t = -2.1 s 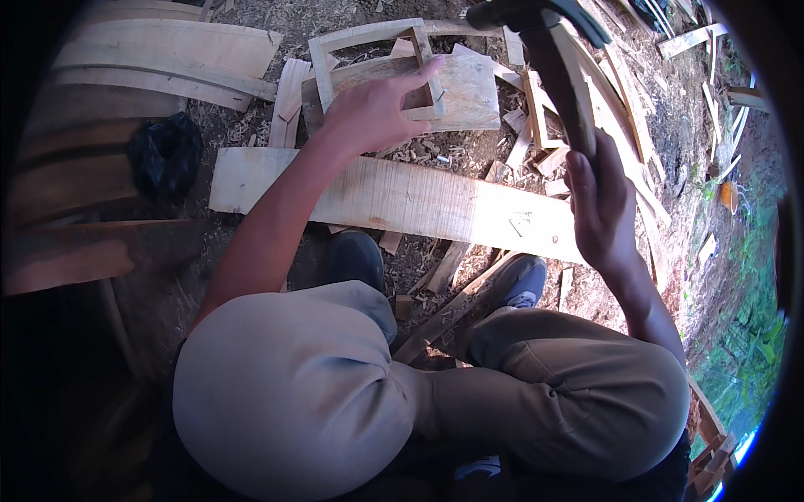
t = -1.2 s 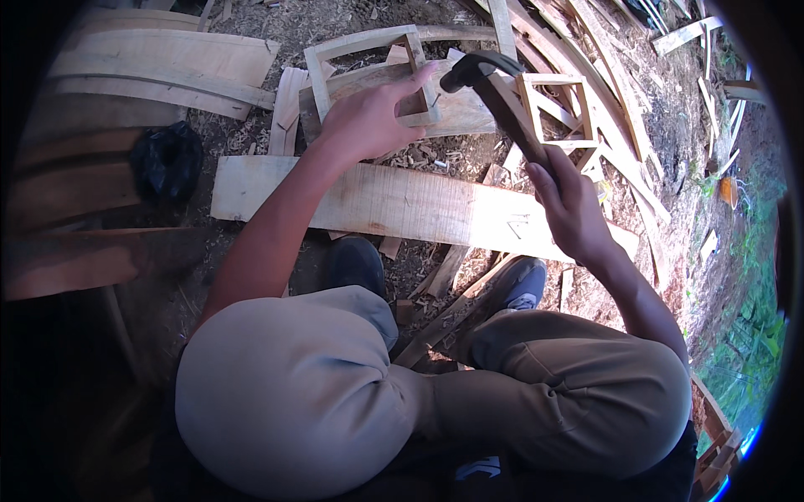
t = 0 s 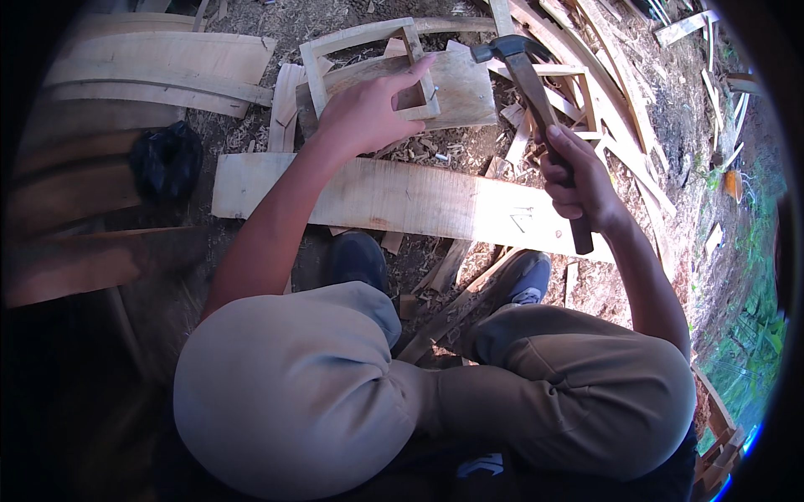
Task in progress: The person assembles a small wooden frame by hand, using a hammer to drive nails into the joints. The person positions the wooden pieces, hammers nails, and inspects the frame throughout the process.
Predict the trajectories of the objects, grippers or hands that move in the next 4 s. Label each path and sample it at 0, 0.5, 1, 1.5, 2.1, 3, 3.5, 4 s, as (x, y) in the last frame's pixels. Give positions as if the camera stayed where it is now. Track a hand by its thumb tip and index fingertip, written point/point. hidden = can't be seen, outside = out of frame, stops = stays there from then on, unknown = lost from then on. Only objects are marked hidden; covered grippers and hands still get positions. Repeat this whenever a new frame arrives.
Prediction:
claw hammer with wooden handle: (540, 113) (521, 108) (523, 102) (510, 126) (509, 120) (507, 112) (490, 118) (492, 130)
right hand: (550, 128)/(535, 147) (544, 131)/(535, 149) (546, 157)/(546, 144) (540, 168)/(542, 153) (540, 164)/(542, 151) (511, 155)/(523, 124) (480, 143)/(505, 110) (421, 129)/(431, 97)

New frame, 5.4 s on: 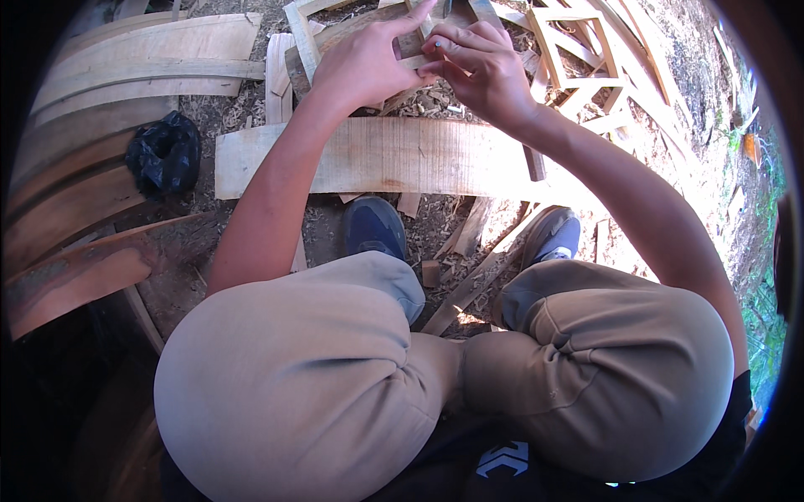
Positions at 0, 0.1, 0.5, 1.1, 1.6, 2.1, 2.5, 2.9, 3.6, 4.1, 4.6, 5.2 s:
claw hammer with wooden handle: (505, 78) (505, 78) (505, 78) (505, 78) (505, 78) (506, 66) (570, 61) (524, 45) (531, 51) (564, 12) (541, 43) (581, 33)
right hand: (430, 74)/(426, 60) (430, 73)/(426, 59) (435, 72)/(426, 44) (449, 45)/(436, 39) (451, 41)/(418, 39) (490, 75)/(518, 37) (568, 96)/(569, 76) (543, 83)/(542, 55) (545, 84)/(545, 55) (559, 58)/(554, 48) (551, 76)/(547, 60) (557, 79)/(560, 44)

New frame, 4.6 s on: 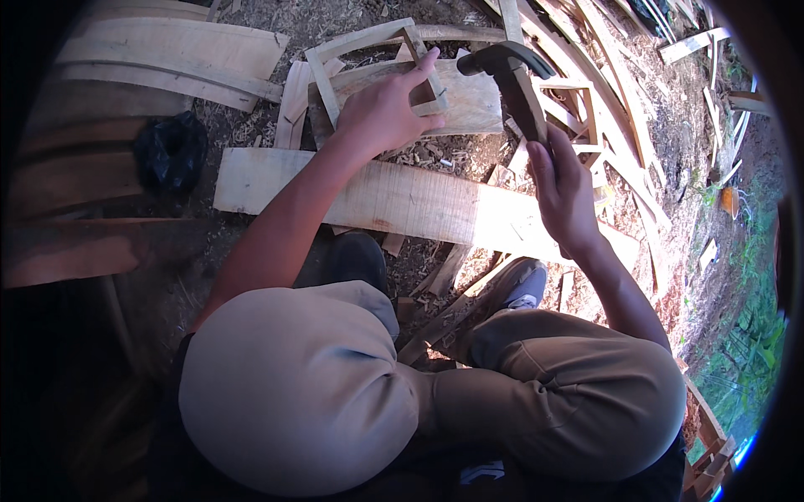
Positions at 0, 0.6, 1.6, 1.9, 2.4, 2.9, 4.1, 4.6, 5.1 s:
claw hammer with wooden handle: (531, 119) (565, 116) (511, 124) (524, 120) (563, 100) (527, 130) (516, 127) (536, 110) (563, 99)
left hand: (440, 124)/(432, 58) (436, 122)/(431, 53) (438, 122)/(435, 55) (437, 121)/(433, 53) (435, 121)/(432, 53) (410, 125)/(423, 60) (431, 115)/(427, 75) (432, 118)/(427, 75) (427, 118)/(419, 68)
right hand: (535, 147)/(534, 131) (539, 150)/(547, 120) (526, 149)/(527, 132) (524, 151)/(527, 126) (550, 134)/(552, 117) (528, 167)/(527, 140) (529, 163)/(529, 135) (550, 148)/(549, 143) (549, 156)/(553, 135)

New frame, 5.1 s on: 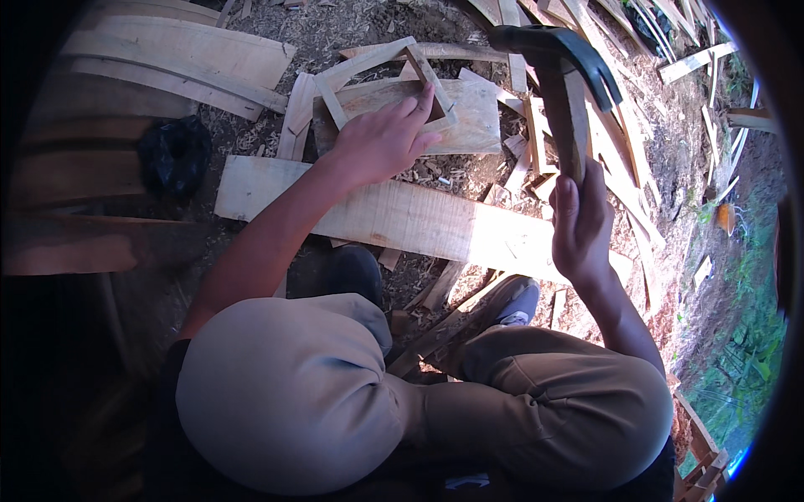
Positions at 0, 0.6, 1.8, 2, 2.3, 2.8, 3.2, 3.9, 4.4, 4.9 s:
claw hammer with wooden handle: (568, 125) (540, 127) (517, 143) (569, 112) (512, 140) (515, 143) (523, 136) (541, 118) (518, 140) (521, 124)
right hand: (551, 180)/(556, 159) (557, 173)/(556, 167) (533, 182)/(543, 175) (562, 168)/(565, 161) (524, 184)/(536, 180) (530, 177)/(542, 174) (535, 176)/(544, 173) (546, 169)/(554, 164) (531, 176)/(541, 173) (524, 173)/(538, 174)

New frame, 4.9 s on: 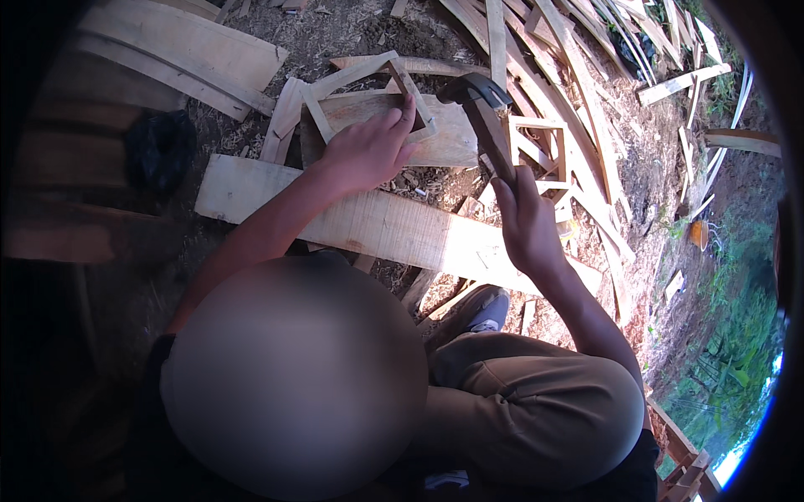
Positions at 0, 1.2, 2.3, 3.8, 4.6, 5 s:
claw hammer with wooden handle: (494, 141) (490, 148) (484, 159) (491, 144) (501, 161) (491, 162)
left hand: (413, 146)/(408, 101) (417, 148)/(412, 104) (418, 148)/(412, 105) (417, 146)/(411, 99) (413, 150)/(416, 110) (409, 155)/(414, 133)
right hand: (494, 186)/(508, 187) (497, 189)/(510, 186) (491, 195)/(504, 194) (496, 189)/(508, 186) (506, 194)/(512, 202) (494, 195)/(500, 202)

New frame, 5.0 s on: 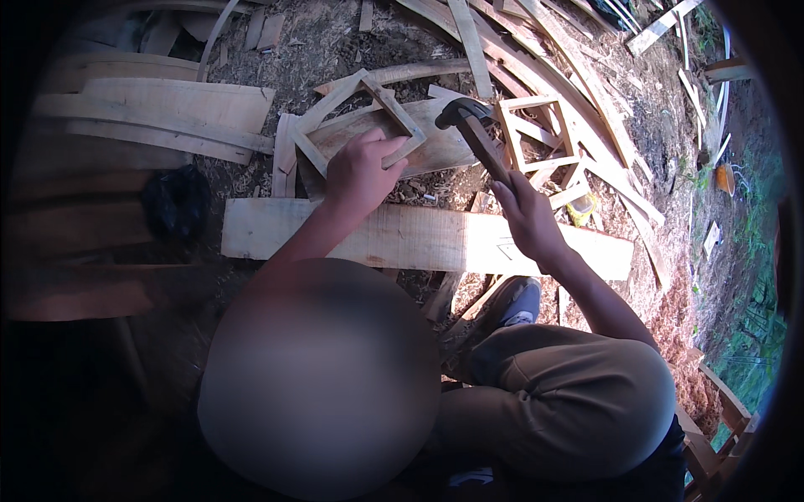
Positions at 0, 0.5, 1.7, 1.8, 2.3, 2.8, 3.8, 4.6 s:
claw hammer with wooden handle: (487, 153) (482, 141) (469, 141) (495, 137) (486, 125) (455, 126) (457, 81) (455, 102)
left hand: (405, 164)/(405, 142) (398, 168)/(391, 151) (400, 164)/(390, 152) (403, 163)/(393, 151) (403, 167)/(391, 153) (342, 138)/(324, 124) (336, 119)/(334, 111) (332, 116)/(327, 111)
right hand: (497, 186)/(505, 191) (494, 181)/(502, 172) (489, 175)/(502, 168) (492, 182)/(504, 174) (487, 177)/(503, 173) (481, 166)/(496, 164) (481, 110)/(495, 93) (451, 152)/(465, 100)

